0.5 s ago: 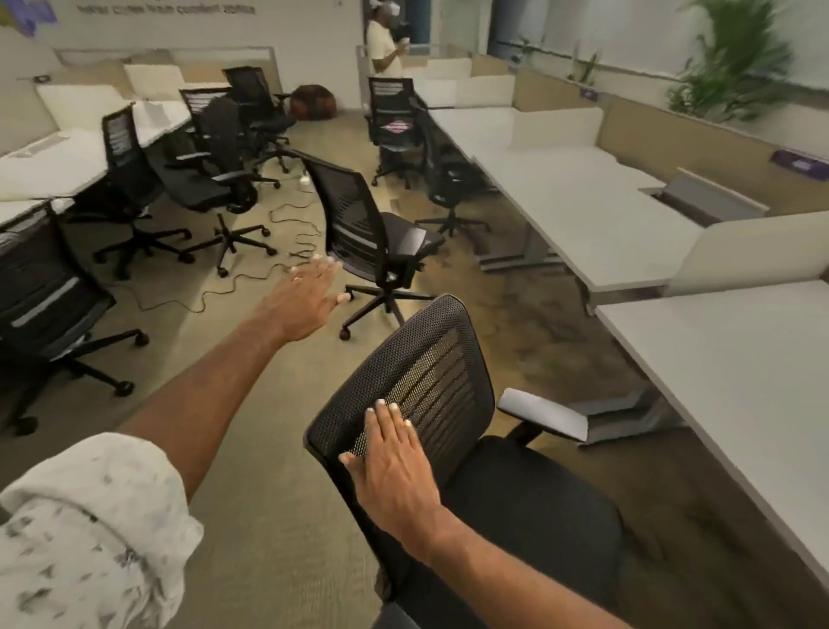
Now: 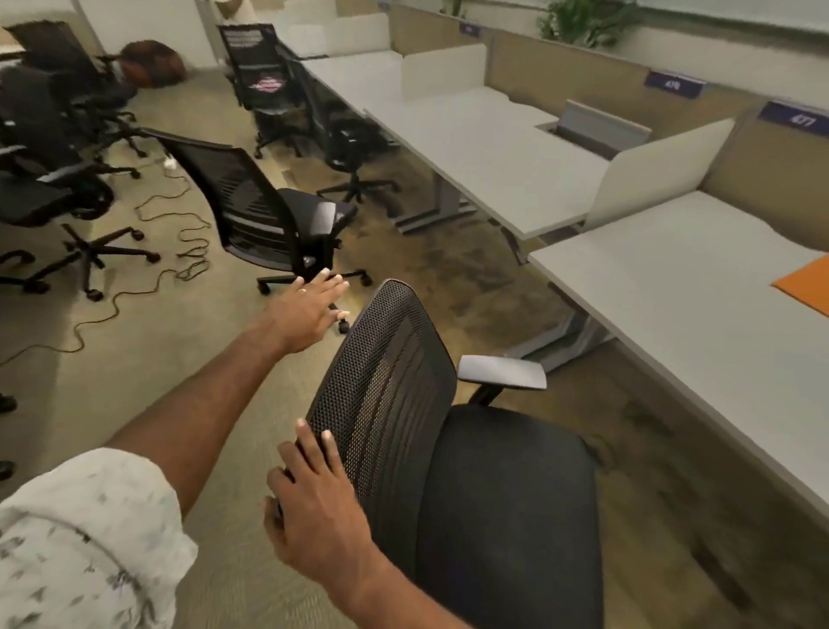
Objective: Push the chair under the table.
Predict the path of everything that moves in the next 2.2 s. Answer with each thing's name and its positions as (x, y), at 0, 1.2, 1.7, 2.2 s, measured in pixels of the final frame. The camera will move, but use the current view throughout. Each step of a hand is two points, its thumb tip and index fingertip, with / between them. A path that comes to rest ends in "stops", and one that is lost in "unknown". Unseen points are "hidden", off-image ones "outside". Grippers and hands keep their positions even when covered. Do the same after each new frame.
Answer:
black mesh-back office chair: (434, 467) (554, 531) (724, 554) outside
left hand: (341, 312)/(345, 280) (427, 377)/(445, 388) (636, 458)/(634, 446) (755, 483)/(743, 443)

